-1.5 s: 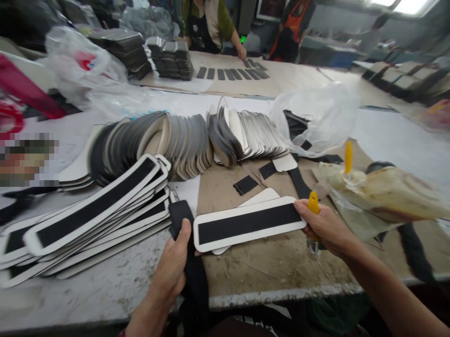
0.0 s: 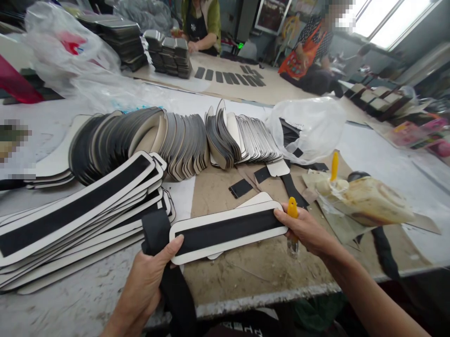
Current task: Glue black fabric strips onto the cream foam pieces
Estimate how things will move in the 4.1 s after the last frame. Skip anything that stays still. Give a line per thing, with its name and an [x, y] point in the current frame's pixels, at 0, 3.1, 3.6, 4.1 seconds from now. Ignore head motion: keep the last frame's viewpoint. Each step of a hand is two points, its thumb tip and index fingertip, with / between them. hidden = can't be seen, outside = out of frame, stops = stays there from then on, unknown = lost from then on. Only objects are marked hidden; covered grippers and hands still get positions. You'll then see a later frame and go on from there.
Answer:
yellow-handled glue brush: [292, 219] [393, 181] [357, 206] [305, 241]
bundle of black fabric strips: [163, 256] hidden hidden [209, 236]
cream foam piece with black strip: [229, 231] hidden hidden [91, 200]
cream foam piece: [252, 199] [252, 199] [249, 213] [245, 233]
right hand: [275, 211]/[279, 221] [396, 174]/[388, 178] unknown

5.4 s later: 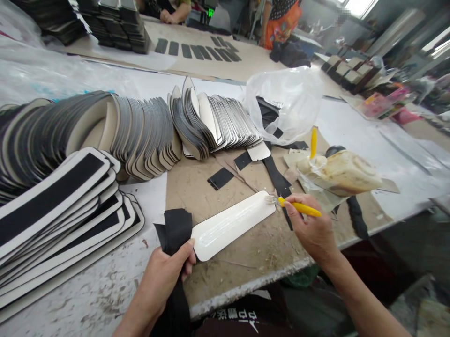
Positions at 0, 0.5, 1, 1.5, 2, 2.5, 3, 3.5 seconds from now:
yellow-handled glue brush: [292, 206] [264, 246] [237, 256] [286, 213] [209, 220] [207, 221] [259, 210] [269, 200]
bundle of black fabric strips: [176, 243] [151, 255] [176, 281] [156, 282] [171, 243] stops
black fabric strip: hidden hidden [204, 246] [282, 269] [238, 238] [240, 237] [230, 229] [231, 225]
left hand: [198, 237]/[194, 262] [184, 243]/[182, 268] [210, 273]/[215, 298] [183, 266]/[183, 263] [194, 242]/[192, 261] [198, 237]/[194, 256] [195, 241]/[186, 264] [194, 238]/[185, 267]
right hand: [289, 204]/[287, 204] [257, 241]/[252, 251] [205, 250]/[222, 258] [265, 230]/[272, 232] [204, 230]/[213, 234] [204, 231]/[209, 231] [251, 217]/[255, 217] [262, 206]/[266, 207]

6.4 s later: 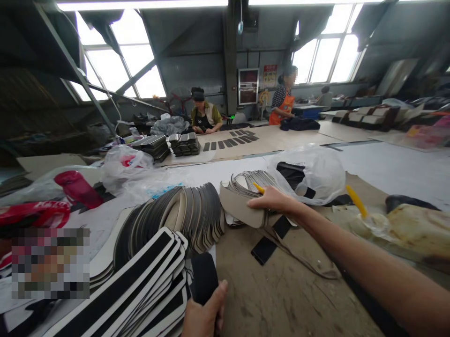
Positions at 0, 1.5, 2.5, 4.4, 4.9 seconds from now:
yellow-handled glue brush: [261, 190] [358, 274] [351, 266] [329, 300] [402, 300]
bundle of black fabric strips: [204, 283] hidden [234, 269] [228, 308] [227, 308]
stack of cream foam pieces: [243, 205] [282, 280] [295, 293] [305, 297] [305, 297]
cream foam piece: hidden [289, 278] [303, 294] [302, 305] [300, 304]
right hand: [256, 209]/[259, 209] [340, 278]/[355, 292] [332, 266]/[346, 280] [326, 280]/[319, 290] [380, 287]/[385, 295]

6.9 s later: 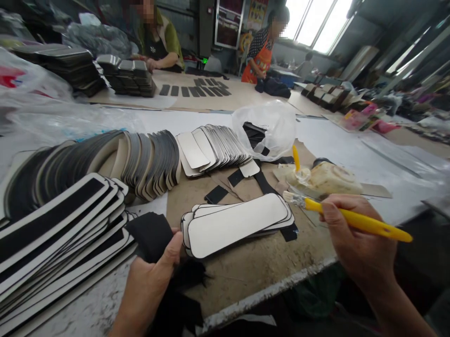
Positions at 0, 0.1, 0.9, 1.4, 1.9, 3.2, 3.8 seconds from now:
yellow-handled glue brush: [341, 214] [341, 218] [258, 268] [232, 218] [209, 223] [204, 226] [201, 226]
bundle of black fabric strips: [136, 257] [131, 259] [211, 298] [158, 263] [160, 252] [160, 245] [162, 244]
black fabric strip: hidden hidden [241, 261] [254, 242] [238, 231] stops
right hand: [326, 205]/[323, 208] [338, 208]/[330, 213] [247, 245]/[246, 257] [221, 223]/[229, 229] [208, 226]/[211, 225] [206, 226]/[207, 228] [202, 226]/[205, 227]

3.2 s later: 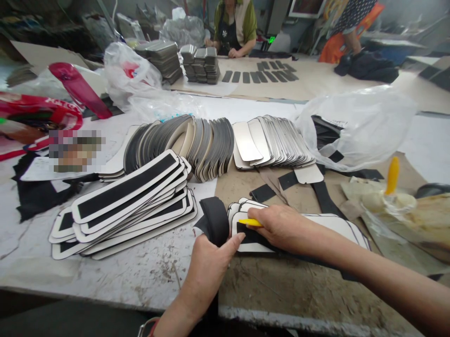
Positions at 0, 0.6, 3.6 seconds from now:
yellow-handled glue brush: [252, 223] [249, 222] [412, 300]
bundle of black fabric strips: [213, 227] [214, 226] [215, 251]
cream foam piece: [295, 234] [295, 234] [283, 257]
black fabric strip: [292, 245] [291, 246] [279, 254]
left hand: [244, 231]/[237, 236] [243, 229]/[236, 228] [241, 256]/[232, 257]
right hand: [255, 225]/[254, 226] [251, 223]/[252, 224] [391, 258]/[384, 273]

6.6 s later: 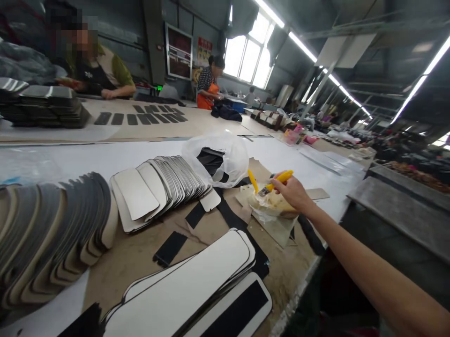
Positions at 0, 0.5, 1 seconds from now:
yellow-handled glue brush: [276, 182] [263, 183] [279, 208]
right hand: [271, 180]/[273, 182] [258, 187]/[260, 188] [277, 195]/[279, 201]

